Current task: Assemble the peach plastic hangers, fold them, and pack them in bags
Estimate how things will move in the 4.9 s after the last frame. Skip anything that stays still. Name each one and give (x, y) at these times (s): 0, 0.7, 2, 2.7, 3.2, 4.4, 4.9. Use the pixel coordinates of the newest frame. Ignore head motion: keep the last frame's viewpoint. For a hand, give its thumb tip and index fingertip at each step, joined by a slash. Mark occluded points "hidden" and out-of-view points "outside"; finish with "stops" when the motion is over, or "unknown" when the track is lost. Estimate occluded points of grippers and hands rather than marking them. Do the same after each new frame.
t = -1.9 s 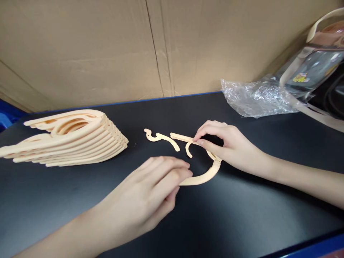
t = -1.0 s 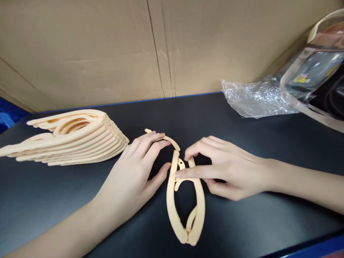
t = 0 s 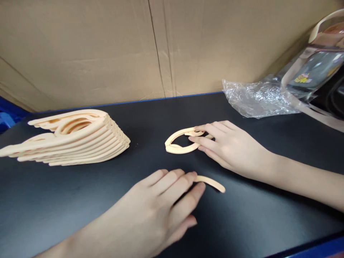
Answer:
peach folding plastic hanger: (185, 140) (174, 152) (163, 147) (160, 156) (157, 160) (153, 157) (154, 156)
small peach hanger arm piece: (198, 178) (201, 188) (211, 145) (213, 155) (217, 163) (203, 171) (201, 174)
left hand: (197, 211)/(204, 185) (179, 179)/(183, 150) (170, 164)/(173, 146) (182, 181)/(180, 169) (180, 189)/(192, 187) (182, 183)/(183, 186) (182, 182)/(184, 183)
right hand: (203, 145)/(191, 138) (198, 162)/(193, 159) (212, 139)/(214, 142) (211, 163)/(218, 162) (207, 165)/(209, 166) (204, 173)/(205, 181) (203, 177)/(205, 182)

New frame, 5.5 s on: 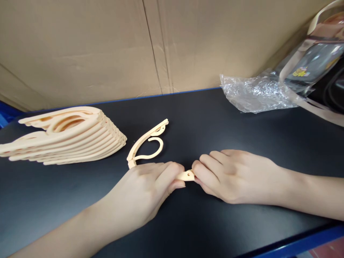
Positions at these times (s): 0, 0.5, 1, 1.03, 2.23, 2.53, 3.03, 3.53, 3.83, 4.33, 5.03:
peach folding plastic hanger: (150, 154) (153, 154) (154, 157) (155, 158) (168, 163) (164, 162) (192, 162) (194, 163) (188, 169) (181, 162) (181, 161)
small peach hanger arm piece: hidden hidden (210, 177) (212, 178) (188, 184) (192, 172) (200, 140) (187, 143) (176, 155) hidden hidden
left hand: (179, 182)/(178, 186) (180, 182)/(178, 187) (174, 185)/(184, 190) (174, 187)/(185, 190) unknown
right hand: (202, 172)/(207, 177) (199, 181)/(208, 180) (196, 190)/(196, 159) (197, 193)/(198, 158) (205, 233)/(184, 194) (205, 186)/(180, 178) (205, 136)/(193, 138) (199, 142)/(193, 143) (197, 159)/(185, 151) (196, 158)/(201, 166) (196, 157)/(201, 167)

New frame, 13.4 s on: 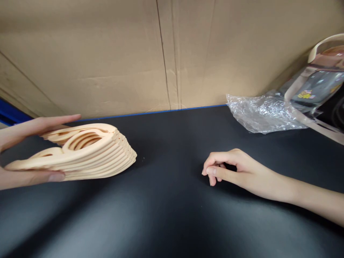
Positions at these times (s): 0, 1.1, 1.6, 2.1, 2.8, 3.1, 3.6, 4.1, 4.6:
clear plastic bag: (261, 113) (261, 113) (261, 113) (261, 113) (265, 108) (223, 158) (204, 177) (201, 185) (208, 186)
right hand: (205, 174)/(206, 181) (206, 175)/(207, 182) (205, 175)/(207, 182) (240, 120)/(242, 109) (258, 115)/(255, 118) (214, 229)/(197, 196) (216, 189)/(200, 160) (213, 179)/(200, 153) (219, 155)/(206, 134)

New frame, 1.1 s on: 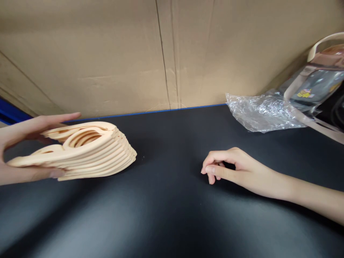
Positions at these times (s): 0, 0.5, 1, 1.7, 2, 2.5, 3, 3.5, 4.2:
clear plastic bag: (260, 113) (260, 113) (260, 113) (263, 106) (221, 155) (202, 175) (200, 183) (206, 184) (206, 188)
right hand: (204, 173)/(206, 180) (204, 172)/(206, 180) (239, 118)/(242, 108) (257, 113)/(254, 117) (212, 225)/(196, 193) (215, 187)/(199, 159) (212, 177)/(199, 151) (218, 153)/(205, 133) (223, 158)/(206, 156)

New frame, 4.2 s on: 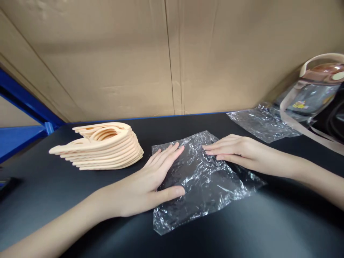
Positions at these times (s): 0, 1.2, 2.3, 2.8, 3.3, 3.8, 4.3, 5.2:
peach folding plastic hanger: (98, 135) (98, 135) (98, 135) (129, 143) (177, 155) (204, 172) (236, 141) (209, 160)
clear plastic bag: (202, 179) (198, 187) (183, 188) (181, 188) (181, 188) (181, 188) (185, 192) (183, 196)
left hand: (181, 198)/(184, 148) (188, 199)/(184, 146) unknown
right hand: (219, 158)/(205, 156) (216, 209)/(189, 175) (224, 176)/(206, 158) (223, 163)/(211, 156) (226, 177)/(234, 107) (209, 199)/(197, 149) (239, 160)/(224, 124) (218, 178)/(205, 134)

